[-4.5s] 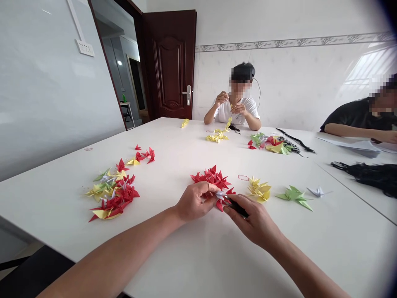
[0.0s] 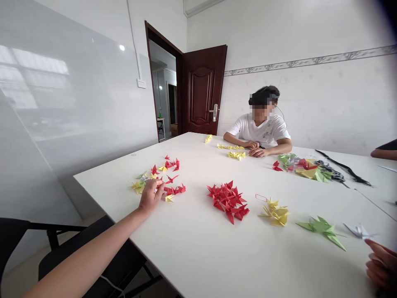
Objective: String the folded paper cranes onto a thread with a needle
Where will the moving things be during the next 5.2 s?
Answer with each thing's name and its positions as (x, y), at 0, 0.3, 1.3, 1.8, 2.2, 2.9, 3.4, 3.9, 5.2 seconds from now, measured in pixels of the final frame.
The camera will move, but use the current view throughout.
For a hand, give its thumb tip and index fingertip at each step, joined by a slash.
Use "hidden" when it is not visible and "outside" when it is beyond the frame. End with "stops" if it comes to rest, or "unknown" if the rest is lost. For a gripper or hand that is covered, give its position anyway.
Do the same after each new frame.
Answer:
small black scissors: hidden (331, 272) (276, 239) (254, 226) (250, 228) (255, 227) (260, 223) (256, 229) hidden
red paper crane: (171, 180) (198, 194) (236, 211) (233, 208) (233, 212) (233, 208) (217, 187) hidden hidden
left hand: (163, 185)/(163, 186) (197, 196)/(197, 197) (232, 217)/(236, 203) (230, 215)/(236, 202) (232, 219)/(239, 207) (230, 216)/(236, 203) (219, 194)/(219, 178) (205, 185)/(205, 175) (178, 167)/(182, 165)

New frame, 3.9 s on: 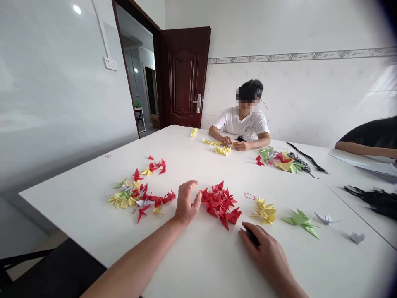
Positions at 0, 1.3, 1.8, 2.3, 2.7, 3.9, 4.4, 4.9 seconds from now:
small black scissors: (251, 236) hidden hidden (260, 233) (254, 212) hidden hidden (250, 223)
red paper crane: hidden hidden hidden (202, 174) (223, 189) (235, 213) (237, 211) (239, 208)
left hand: (199, 194)/(198, 183) (166, 175)/(170, 173) unknown

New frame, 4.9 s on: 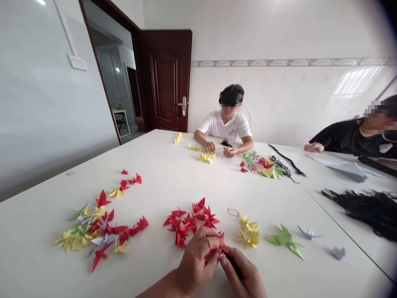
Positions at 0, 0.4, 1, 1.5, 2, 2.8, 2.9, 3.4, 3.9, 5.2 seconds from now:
right hand: (221, 266)/(217, 258) (224, 262)/(220, 258) (225, 261)/(222, 265) (225, 260)/(222, 266) (225, 261)/(220, 262) (224, 260)/(221, 267) (224, 260)/(223, 269) (223, 260)/(222, 268) (223, 260)/(223, 271) unknown

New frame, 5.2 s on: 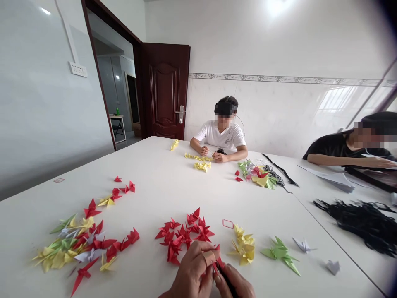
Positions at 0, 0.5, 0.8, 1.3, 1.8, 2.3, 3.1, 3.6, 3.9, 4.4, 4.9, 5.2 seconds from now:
small black scissors: hidden (237, 285) (237, 282) (284, 265) (236, 276) (238, 272) (238, 262) (230, 294) (227, 297) (236, 291) (236, 280) (236, 277)
red paper crane: (217, 260) (213, 265) (213, 271) (266, 248) outside stops
red paper crane: (132, 237) (132, 237) (132, 237) (132, 237) (132, 237) (156, 236) (202, 234) (206, 256) (209, 265) (205, 249) (192, 229) hidden
left hand: (209, 264)/(222, 255) (210, 263)/(220, 258) (214, 267)/(223, 263) (211, 264)/(221, 261) (172, 224)/(179, 222) (152, 220)/(154, 207) (201, 250)/(202, 251) (200, 264)/(210, 249) (202, 269)/(215, 254) (199, 263)/(209, 248) (185, 238)/(192, 232) (130, 250)/(136, 229)

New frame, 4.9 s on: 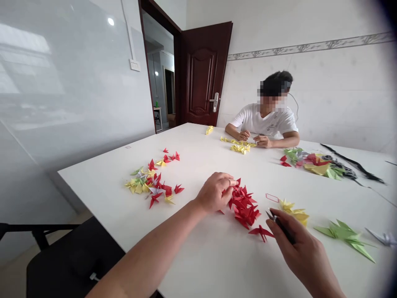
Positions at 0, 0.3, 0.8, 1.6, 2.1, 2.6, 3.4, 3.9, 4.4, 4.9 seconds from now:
small black scissors: (282, 227) (282, 226) (277, 230) (272, 231) (271, 231) (273, 230) (285, 226) (282, 223) (280, 220) (280, 224)
red paper crane: (178, 190) (178, 190) (234, 193) (254, 214) (254, 215) (252, 212) hidden hidden hidden hidden
red paper crane: (177, 156) (177, 156) (177, 156) (177, 156) (177, 156) (177, 156) (177, 156) (180, 157) (183, 159) (187, 160)
left hand: (229, 187)/(236, 184) (182, 190)/(184, 179) (235, 199)/(242, 182) (254, 218)/(268, 204) (254, 219)/(271, 207) (249, 215)/(266, 202) (194, 180)/(193, 172) (183, 163)/(183, 153) unknown
right hand: (267, 222)/(268, 213) (267, 222)/(268, 213) (267, 222)/(264, 215) (262, 225)/(258, 219) (261, 226)/(256, 222) (263, 223)/(260, 216) (269, 222)/(273, 216) (271, 218)/(271, 213) (271, 213)/(268, 211) (269, 219)/(267, 215)

